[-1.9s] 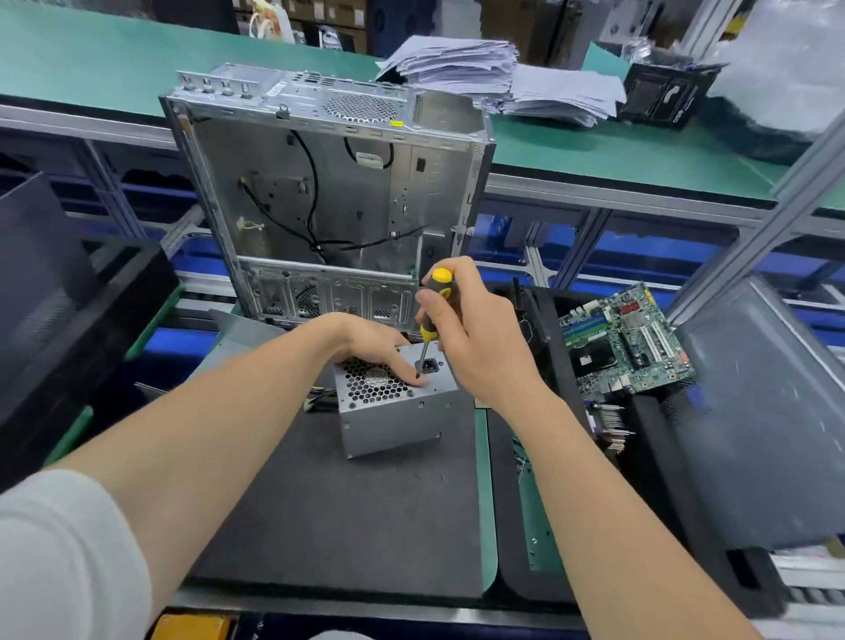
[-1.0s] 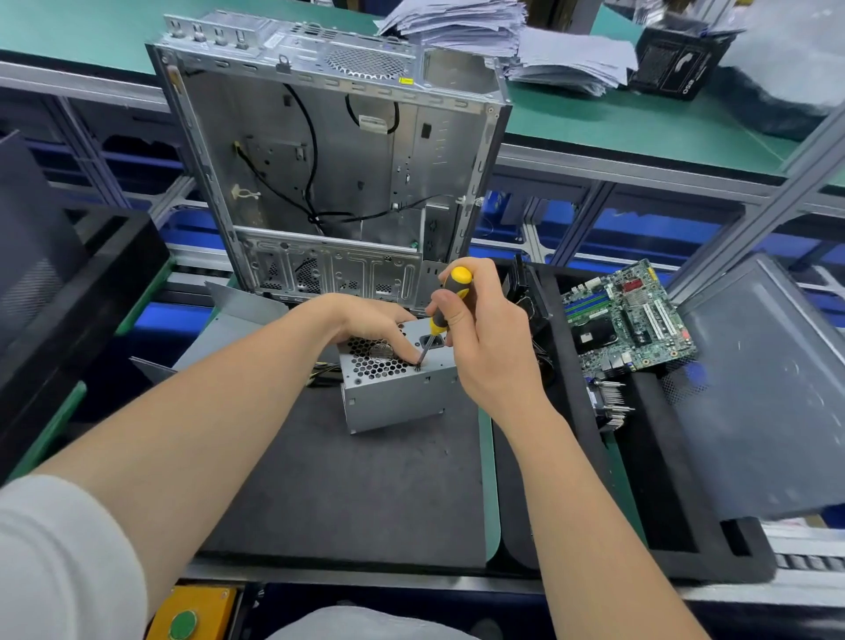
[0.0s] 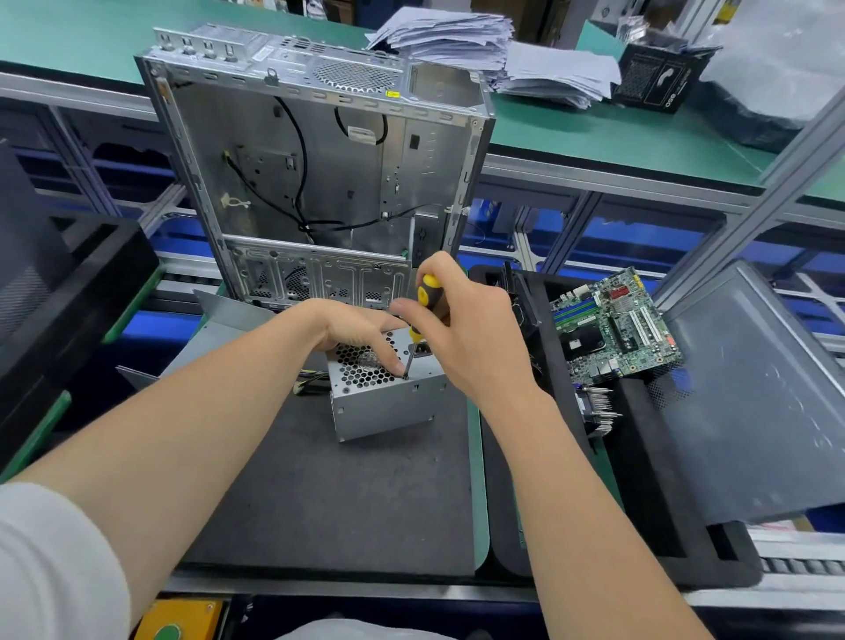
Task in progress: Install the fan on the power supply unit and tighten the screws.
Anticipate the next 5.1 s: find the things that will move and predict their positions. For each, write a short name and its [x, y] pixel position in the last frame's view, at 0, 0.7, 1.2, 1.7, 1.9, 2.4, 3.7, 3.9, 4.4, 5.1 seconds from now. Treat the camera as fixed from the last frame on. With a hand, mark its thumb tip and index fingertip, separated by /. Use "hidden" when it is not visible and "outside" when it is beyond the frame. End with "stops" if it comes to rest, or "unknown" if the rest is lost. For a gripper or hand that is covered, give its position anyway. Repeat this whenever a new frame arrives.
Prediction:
yellow and black screwdriver: [421, 323] [336, 484] [372, 444] [322, 415] [400, 320] [424, 317] [414, 322] [413, 322] [410, 327] [417, 325]
left hand: [405, 373]/[423, 335] [403, 381]/[414, 360] [401, 378]/[414, 366] [398, 379]/[408, 367] [398, 379]/[416, 359] [403, 384]/[417, 365] [402, 379]/[416, 348] [402, 380]/[418, 349] [404, 377]/[416, 344] [403, 382]/[420, 355]
right hand: [395, 299]/[425, 291] [433, 400]/[416, 402] [328, 484]/[299, 462] [314, 428]/[309, 406] [398, 297]/[406, 271] [425, 286]/[426, 266] [417, 302]/[403, 278] [416, 302]/[402, 280] [413, 312]/[394, 293] [420, 305]/[411, 286]

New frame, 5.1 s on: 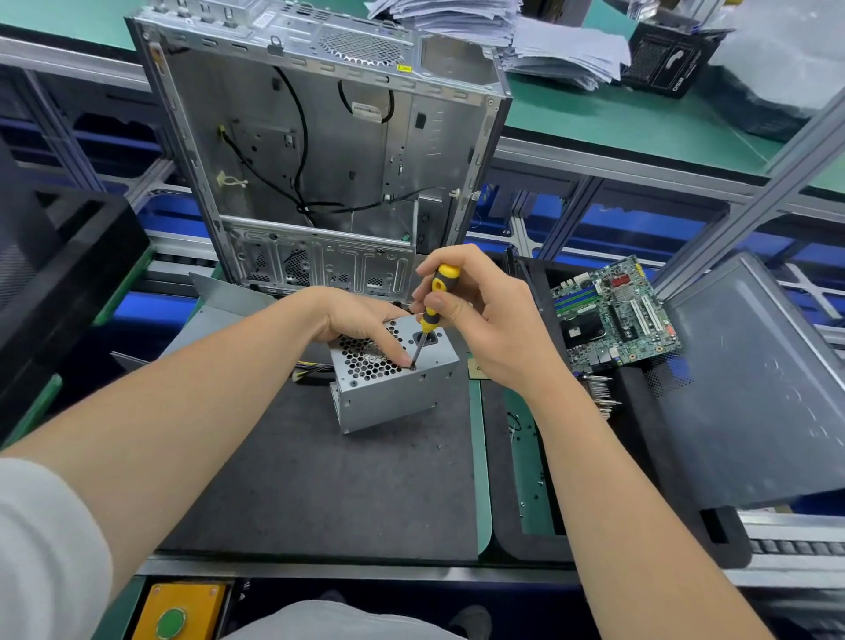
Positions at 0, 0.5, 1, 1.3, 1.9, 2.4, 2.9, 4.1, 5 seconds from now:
left hand: [410, 370]/[425, 343] [413, 367]/[431, 325] [416, 368]/[428, 340] [414, 367]/[430, 324] [414, 369]/[429, 342] [412, 370]/[433, 328] [411, 370]/[428, 330] [415, 369]/[430, 338] [412, 370]/[426, 341]
right hand: [432, 293]/[423, 273] [410, 311]/[396, 274] [408, 282]/[430, 257] [422, 312]/[386, 284] [405, 285]/[430, 283] [390, 312]/[399, 284] [420, 313]/[391, 289] [408, 287]/[421, 270] [409, 305]/[408, 283]

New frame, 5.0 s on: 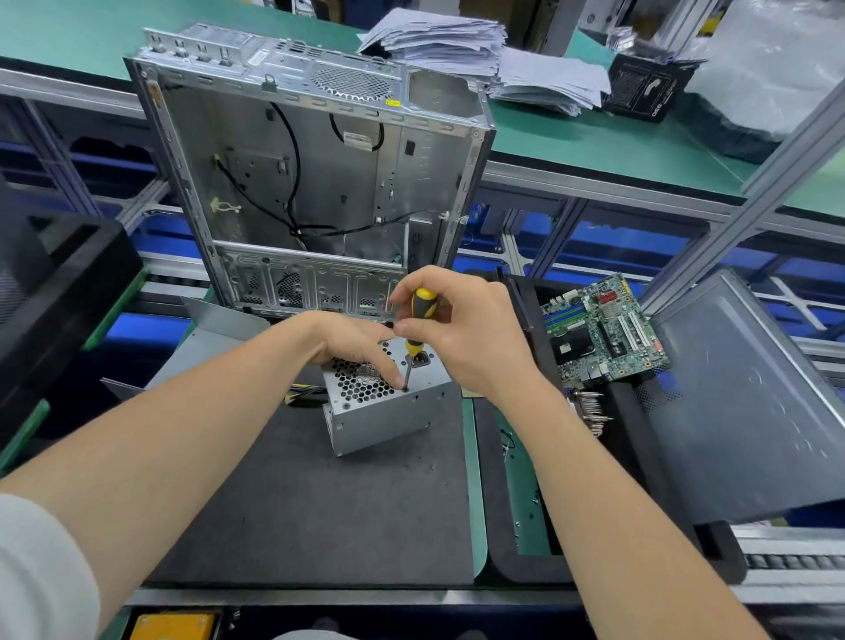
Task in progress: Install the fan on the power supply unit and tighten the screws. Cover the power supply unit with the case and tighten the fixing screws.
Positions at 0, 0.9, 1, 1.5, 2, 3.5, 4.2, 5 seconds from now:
grey metal power supply unit: [382, 397] [382, 397] [381, 398] [382, 398] [383, 398] [383, 398] [384, 397] [380, 443]
yellow and black screwdriver: [416, 337] [414, 332] [418, 333] [414, 344] [418, 333] [426, 317] [436, 333] [433, 423]
left hand: [403, 389]/[417, 361] [405, 390]/[420, 357] [404, 388]/[419, 360] [407, 388]/[419, 351] [405, 391]/[420, 355] [406, 393]/[420, 366] [382, 363]/[373, 370] [369, 476]/[360, 438]
right hand: [399, 327]/[398, 306] [402, 327]/[402, 299] [400, 321]/[420, 297] [403, 332]/[380, 321] [393, 319]/[410, 307] [419, 305]/[415, 271] [413, 338]/[412, 323] [419, 463]/[429, 448]

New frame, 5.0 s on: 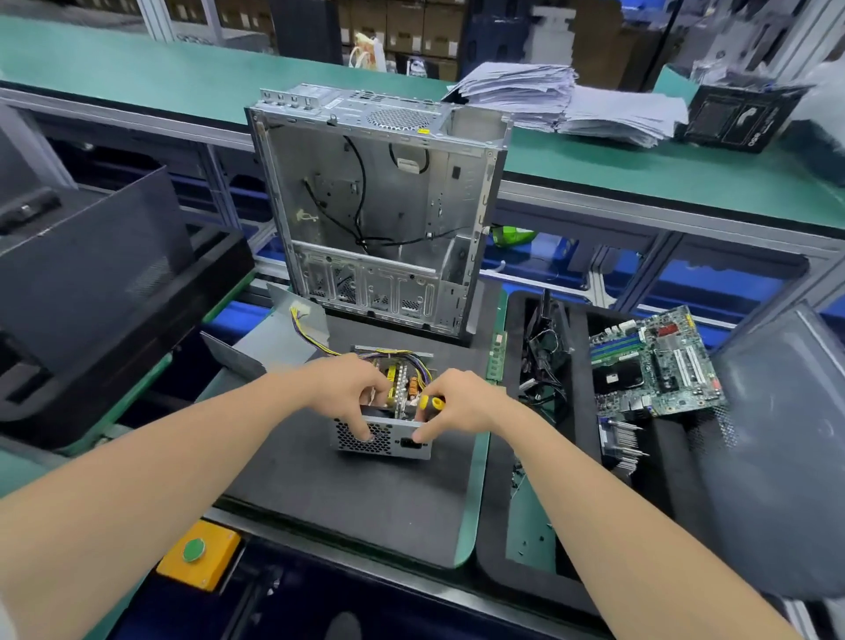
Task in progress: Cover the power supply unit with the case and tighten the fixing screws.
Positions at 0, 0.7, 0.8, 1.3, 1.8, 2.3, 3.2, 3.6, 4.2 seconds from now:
yellow and black screwdriver: [430, 404] [428, 351] [420, 354] [458, 343] [454, 352] [450, 360] [445, 409] stops
left hand: [371, 441]/[368, 407] [351, 371]/[339, 367] [357, 366]/[336, 363] [429, 314]/[429, 316] [394, 329]/[406, 314] [395, 346]/[402, 334] [447, 364]/[432, 372] [516, 413]/[530, 409] [483, 428]/[506, 414]
right hand: [412, 437]/[426, 428] [412, 361]/[406, 348] [400, 368]/[399, 351] [439, 348]/[449, 353] [426, 340]/[432, 341] [422, 330]/[428, 333] [474, 399]/[478, 386] [571, 450]/[559, 443] [544, 473]/[537, 467]

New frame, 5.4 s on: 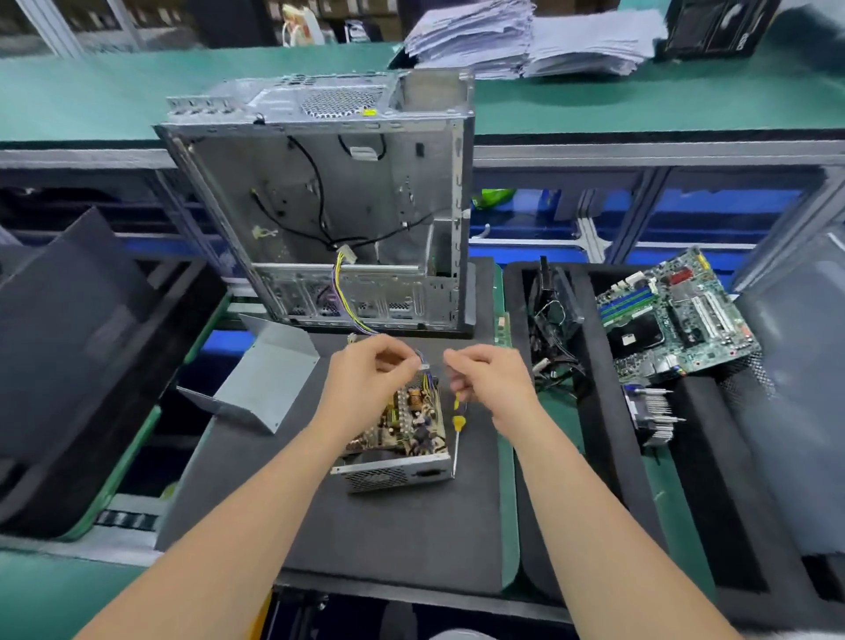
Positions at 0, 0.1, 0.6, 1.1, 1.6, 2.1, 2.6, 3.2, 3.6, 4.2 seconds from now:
yellow and black screwdriver: [459, 418] [459, 418] [466, 345] [344, 345] [342, 347] [339, 358] [348, 366] [352, 358] [343, 358] [323, 366]
left hand: [416, 362]/[416, 363] [392, 364]/[393, 367] [345, 373]/[352, 376] [331, 380]/[348, 377] [320, 374]/[338, 371] [336, 393]/[347, 393] [325, 412]/[339, 406] [341, 432]/[337, 405] [361, 409]/[354, 387] [360, 410]/[353, 392]
right hand: [445, 356]/[445, 367] [461, 371]/[469, 374] [472, 320]/[483, 316] [359, 331]/[373, 324] [361, 336]/[369, 326] [351, 358]/[352, 339] [361, 359]/[365, 343] [362, 351]/[368, 335] [354, 352]/[359, 337] [333, 367]/[326, 351]

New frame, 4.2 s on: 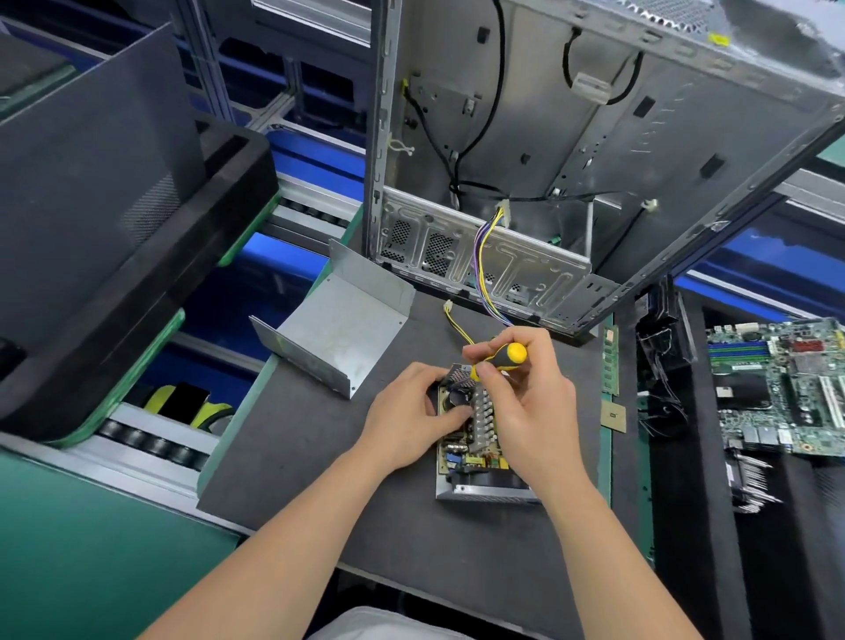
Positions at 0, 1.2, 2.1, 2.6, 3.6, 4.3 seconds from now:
yellow and black screwdriver: [488, 367] [472, 361] [466, 362] [456, 358] hidden hidden
left hand: [471, 409]/[461, 381] [473, 403]/[457, 376] [438, 392]/[453, 379] [431, 395]/[449, 386] [427, 393]/[445, 384] [430, 396]/[443, 393]
right hand: [485, 364]/[492, 346] [470, 361]/[474, 342] [465, 369]/[462, 352] [441, 367]/[435, 348] [447, 335]/[477, 360] [467, 380]/[440, 372]

